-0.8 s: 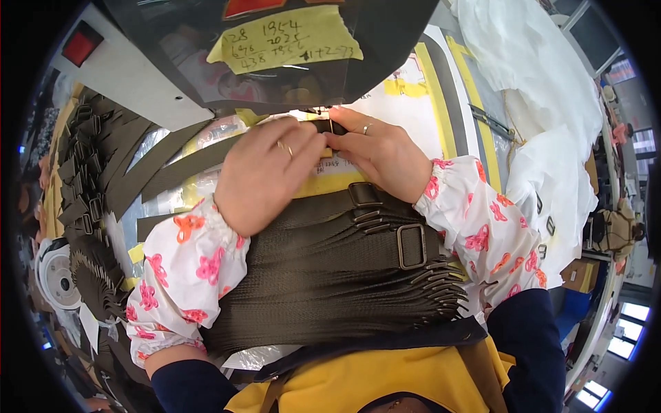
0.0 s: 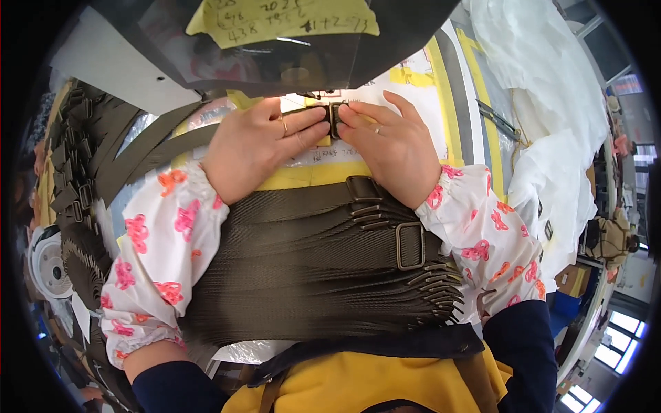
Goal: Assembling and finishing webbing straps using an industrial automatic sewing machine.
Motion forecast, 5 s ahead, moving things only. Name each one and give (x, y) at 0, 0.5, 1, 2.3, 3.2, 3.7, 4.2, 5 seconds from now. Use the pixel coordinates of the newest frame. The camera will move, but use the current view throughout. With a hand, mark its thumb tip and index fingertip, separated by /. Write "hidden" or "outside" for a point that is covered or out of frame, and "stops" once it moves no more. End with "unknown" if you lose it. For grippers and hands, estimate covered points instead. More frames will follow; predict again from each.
olive webbing strap with metal buckle: (205, 137) (201, 141) (200, 134) (197, 122) (185, 117) (229, 101) (224, 141) (228, 135)
bunch of olive webbing straps: (132, 136) (132, 136) (132, 136) (132, 136) (132, 136) (199, 63) (152, 148) (166, 103)
metal thread snips: (499, 121) (499, 121) (499, 121) (499, 121) (499, 121) (499, 121) (499, 121) (467, 111)
left hand: (285, 142)/(321, 126) (285, 139)/(307, 123) (278, 131)/(302, 117) (290, 141)/(325, 123) (264, 136)/(286, 113) (210, 96)/(206, 20) (200, 253)/(187, 181) (166, 110)/(169, 92)
right hand: (357, 141)/(346, 131) (368, 143)/(345, 130) (377, 139)/(346, 122) (364, 135)/(342, 119) (360, 125)/(338, 112) (377, 117)/(353, 101) (387, 133)/(362, 112) (467, 126)/(459, 107)

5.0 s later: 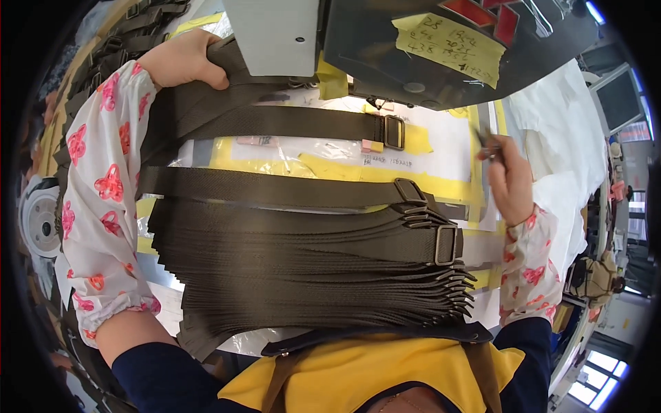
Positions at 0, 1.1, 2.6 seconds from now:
bunch of olive webbing straps: (227, 74) (221, 72) (114, 70)
metal thread snips: (491, 146) (398, 136) (413, 146)
left hand: (219, 83)/(222, 67) (213, 86)/(222, 61) (140, 105)/(132, 93)
right hand: (489, 158)/(485, 141) (394, 151)/(406, 134) (413, 162)/(424, 144)

